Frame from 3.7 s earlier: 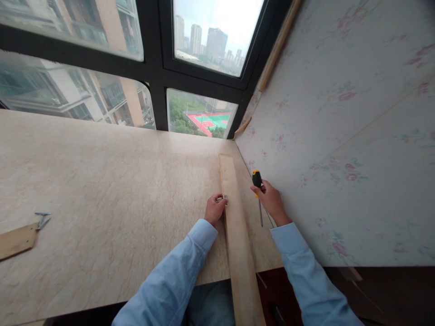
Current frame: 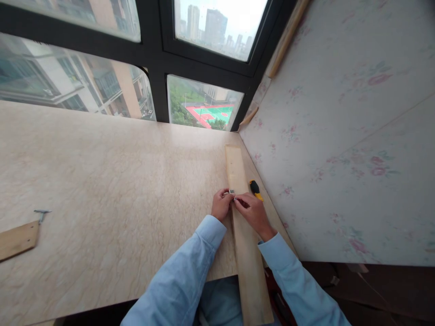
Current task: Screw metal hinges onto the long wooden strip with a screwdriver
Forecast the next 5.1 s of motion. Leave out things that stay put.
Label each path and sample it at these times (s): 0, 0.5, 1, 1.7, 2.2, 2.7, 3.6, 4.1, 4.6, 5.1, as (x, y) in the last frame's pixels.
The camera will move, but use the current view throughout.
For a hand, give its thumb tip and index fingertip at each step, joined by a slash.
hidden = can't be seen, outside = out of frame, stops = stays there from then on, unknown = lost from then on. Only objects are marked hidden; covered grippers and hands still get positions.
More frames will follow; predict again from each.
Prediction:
yellow and black screwdriver: (256, 191) (256, 191) (256, 191) (258, 195) (287, 190) (273, 193) (268, 194) (264, 200) (262, 184) (264, 187)
right hand: (237, 200)/(232, 200) (237, 201)/(232, 198) (234, 200)/(234, 202) (256, 200)/(257, 199) (282, 196)/(283, 187) (262, 199)/(266, 188) (259, 200)/(258, 190) (255, 205)/(252, 196) (249, 186)/(254, 173) (247, 190)/(261, 177)

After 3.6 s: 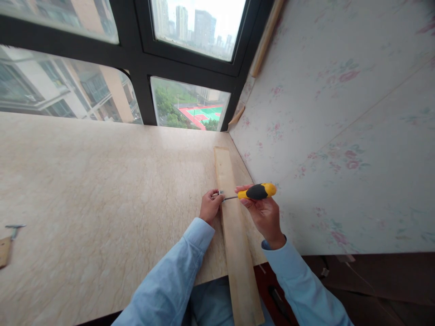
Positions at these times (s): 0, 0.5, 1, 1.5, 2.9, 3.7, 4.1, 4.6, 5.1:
yellow and black screwdriver: (251, 193) (247, 200) (246, 183) (248, 187) (237, 187) (243, 184) (240, 188) (232, 182) (238, 188)
right hand: (243, 200)/(243, 190) (239, 205)/(236, 196) (233, 186)/(239, 173) (231, 191)/(247, 176) (227, 191)/(234, 171) (229, 189)/(246, 171) (232, 195)/(237, 175) (233, 191)/(236, 170) (227, 194)/(236, 168)

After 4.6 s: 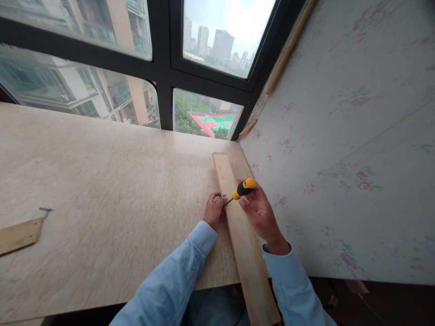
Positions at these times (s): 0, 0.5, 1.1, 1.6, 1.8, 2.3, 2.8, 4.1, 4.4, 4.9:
yellow and black screwdriver: (241, 190) (247, 196) (245, 198) (243, 194) (245, 194) (251, 196) stops
right hand: (242, 199)/(246, 179) (235, 201)/(246, 178) (236, 207)/(245, 180) (242, 202)/(252, 180) (239, 200)/(246, 182) (246, 201)/(250, 183) (246, 202)/(253, 180) (244, 199)/(251, 182) (240, 202)/(255, 177) (241, 198)/(255, 179)

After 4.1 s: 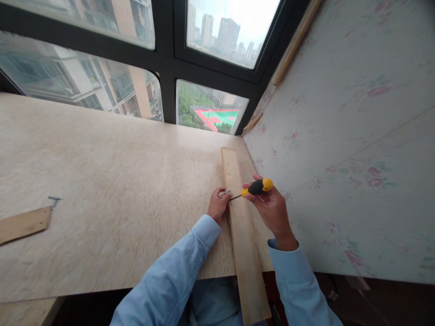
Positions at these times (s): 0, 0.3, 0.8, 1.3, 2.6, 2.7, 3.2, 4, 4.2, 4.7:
yellow and black screwdriver: (253, 189) (255, 191) (256, 190) (255, 191) (253, 185) (255, 186) (258, 190) (254, 190) (257, 190) (264, 185)
right hand: (247, 193)/(255, 176) (243, 195)/(260, 172) (244, 192)/(259, 173) (241, 193)/(254, 179) (244, 192)/(254, 181) (250, 192)/(257, 176) (247, 190)/(269, 182) (253, 197)/(258, 177) (249, 191)/(268, 185) (261, 186)/(275, 177)

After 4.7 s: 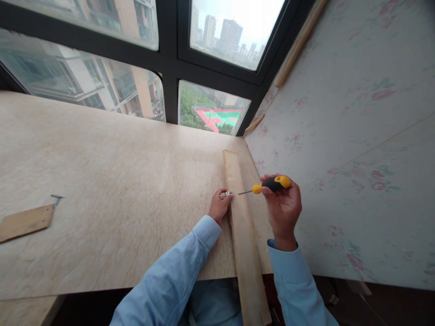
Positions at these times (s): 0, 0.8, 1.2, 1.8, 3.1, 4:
yellow and black screwdriver: (266, 187) (259, 184) (259, 186) (260, 189) (282, 191) (259, 204)
right hand: (263, 188)/(277, 179) (259, 185)/(270, 173) (258, 188)/(270, 172) (254, 185)/(267, 181) (284, 186)/(295, 186) (250, 200)/(255, 193)

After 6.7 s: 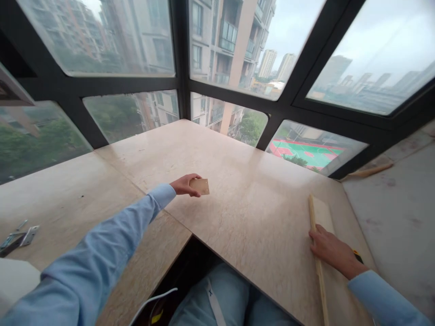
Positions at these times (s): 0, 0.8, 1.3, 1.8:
long wooden strip: (330, 260) (337, 293) (334, 294) (338, 295)
small wooden plate: (200, 187) (298, 217) (303, 224) (305, 227)
small metal hinge: hidden (320, 241) (312, 238) (317, 238)
left hand: (201, 196)/(203, 182) (297, 217)/(292, 214) (299, 224)/(293, 218) (298, 225)/(294, 217)
right hand: (318, 244)/(313, 243) (314, 248)/(313, 234) (315, 251)/(312, 233) (316, 244)/(315, 235)

